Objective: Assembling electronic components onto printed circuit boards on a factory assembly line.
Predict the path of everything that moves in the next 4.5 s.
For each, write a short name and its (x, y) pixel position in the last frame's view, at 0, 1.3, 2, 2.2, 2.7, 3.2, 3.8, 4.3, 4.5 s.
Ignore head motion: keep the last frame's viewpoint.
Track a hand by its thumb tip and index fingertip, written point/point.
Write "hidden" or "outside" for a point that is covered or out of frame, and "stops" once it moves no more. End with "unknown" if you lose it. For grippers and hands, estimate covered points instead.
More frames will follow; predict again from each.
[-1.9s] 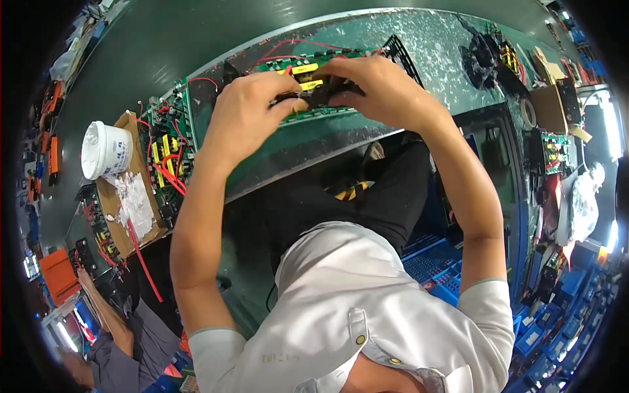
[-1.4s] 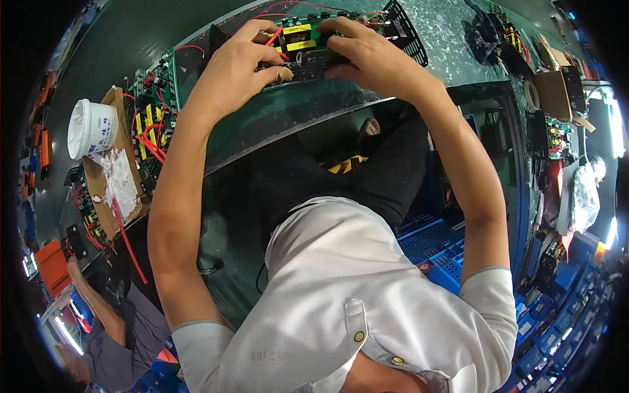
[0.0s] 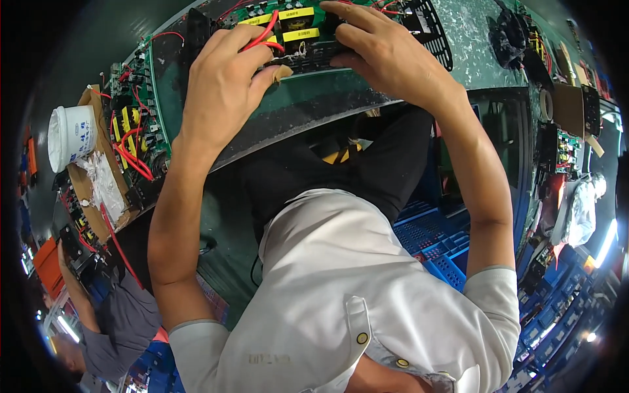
green circuit board with black panels at both ends: (310, 33) (310, 33) (310, 33) (310, 33) (310, 33) (310, 33) (310, 33) (312, 28) (290, 12)
flat perforated metal plate: (307, 57) (474, 26) (490, 25) (438, 21) (315, 49) (309, 54) (313, 55) (475, 32) (475, 34)
left hand: (278, 71)/(268, 56) (179, 66)/(166, 45) (314, 188)/(315, 173) (327, 192)/(331, 169) (276, 63)/(270, 40) (272, 69)/(262, 48) (255, 63)/(246, 28) (234, 42)/outside (205, 16)/outside
right hand: (343, 57)/(349, 39) (480, 57)/(481, 47) (481, 48)/(481, 41) (454, 47)/(461, 34) (347, 51)/(359, 37) (341, 55)/(343, 39) (346, 56)/(347, 37) (473, 34)/(488, 21) (451, 40)/(462, 26)

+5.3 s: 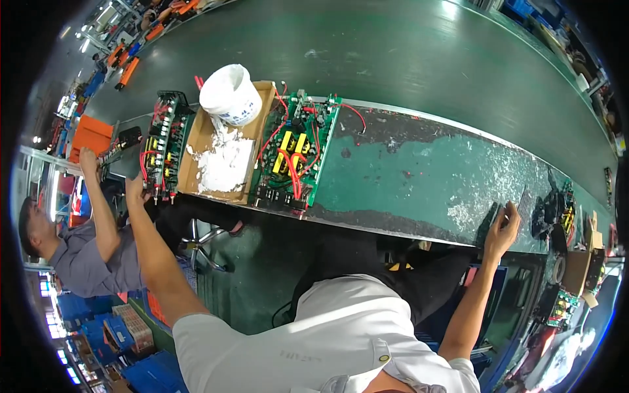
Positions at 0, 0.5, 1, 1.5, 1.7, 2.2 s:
green circuit board with black panels at both ends: (167, 145) (213, 160) stops
green circuit board with loose red wires: (297, 152) (297, 152) (308, 147) (371, 151) (416, 156) (428, 179)
left hand: (140, 169)/(125, 173) (255, 174)/(226, 157) (268, 169)/(245, 144) (278, 157)/(276, 114) (316, 142)/(332, 99) (376, 134)/(387, 108)
right hand: (503, 210)/(510, 202) (494, 210)/(502, 205) (504, 217)/(508, 209) (489, 207)/(495, 193) (483, 199)/(479, 180) (528, 290)/(534, 280)

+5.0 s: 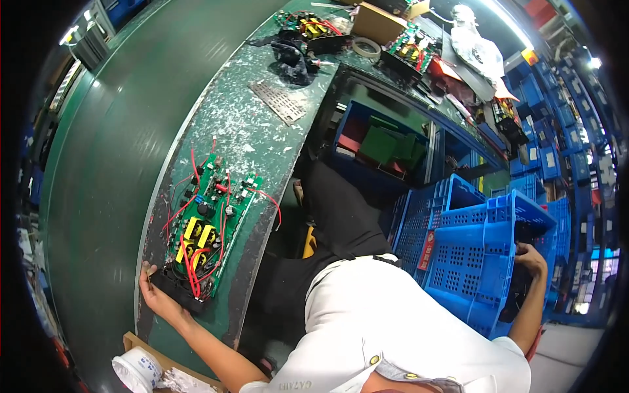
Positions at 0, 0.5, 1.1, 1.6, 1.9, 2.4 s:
left hand: (148, 276)/(145, 263) (141, 274)/(141, 261) (143, 263)/(145, 251) (155, 277)/(150, 263) stops
right hand: (510, 259)/(512, 255) (537, 236)/(543, 243) (534, 244)/(539, 247) (521, 248)/(520, 243) (517, 238)/(516, 240) (527, 250)/(527, 249)

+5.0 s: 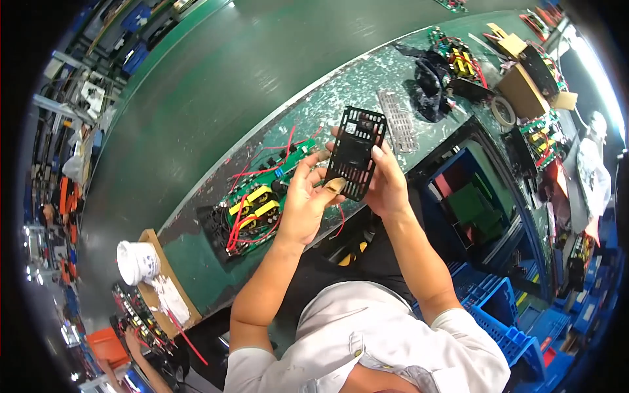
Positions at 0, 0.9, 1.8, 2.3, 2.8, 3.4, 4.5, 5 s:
black vented end panel with sockets: (355, 153) (335, 134) (329, 134) (329, 132) (326, 134) (321, 135) stops
left hand: (338, 182)/(328, 154) (307, 141)/(311, 132) (254, 161)/(260, 156) (228, 183)/(227, 177) (297, 151)/(298, 140) (314, 158)/(313, 149) (311, 161)/(310, 152) (312, 163)/(311, 154)
right hand: (377, 147)/(355, 122) (329, 131)/(321, 126) (320, 141)/(322, 118) (321, 142)/(322, 122) (318, 141)/(317, 126) (315, 141)/(312, 126) (316, 140)/(310, 131) (317, 141)/(310, 131)

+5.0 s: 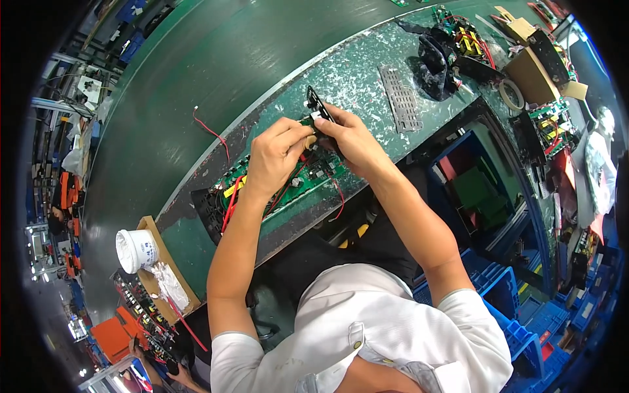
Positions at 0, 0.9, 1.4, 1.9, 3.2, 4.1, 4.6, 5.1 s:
black vented end panel with sockets: (320, 114) (313, 117) (320, 111) (327, 105) (327, 105) (327, 105) (326, 113) (325, 126)
left hand: (310, 140)/(309, 131) (307, 137)/(306, 133) (228, 115)/(267, 74) (251, 129)/(248, 111) (292, 170)/(299, 157) (321, 151)/(323, 139) (294, 125)/(291, 119) (302, 126)/(302, 119)
right hand: (315, 118)/(308, 108) (311, 120)/(317, 91) (307, 84)/(267, 105) (324, 136)/(318, 125) (346, 137)/(339, 130) (331, 146)/(332, 153) (324, 121)/(318, 99) (328, 138)/(320, 112)

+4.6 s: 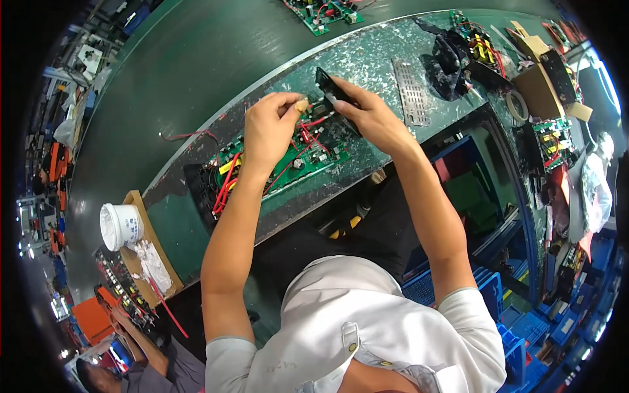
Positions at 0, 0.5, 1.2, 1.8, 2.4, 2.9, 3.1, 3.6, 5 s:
black vented end panel with sockets: (336, 96) (335, 109) (338, 113) (333, 114) (334, 113) (333, 116) (333, 115) (335, 115) (338, 114)
left hand: (301, 104)/(299, 99) (309, 107)/(310, 100) (312, 111)/(298, 75) (307, 125)/(306, 87) (312, 122)/(311, 109) (304, 110)/(304, 101) (305, 111)/(307, 101) (308, 109)/(310, 100) (250, 97)/(257, 89)
right hand: (334, 104)/(329, 81) (336, 122)/(330, 95) (334, 126)/(333, 97) (314, 119)/(315, 107) (320, 113)/(325, 111) (333, 123)/(331, 95) (335, 122)/(331, 95) (337, 123)/(332, 93) (348, 124)/(344, 101)

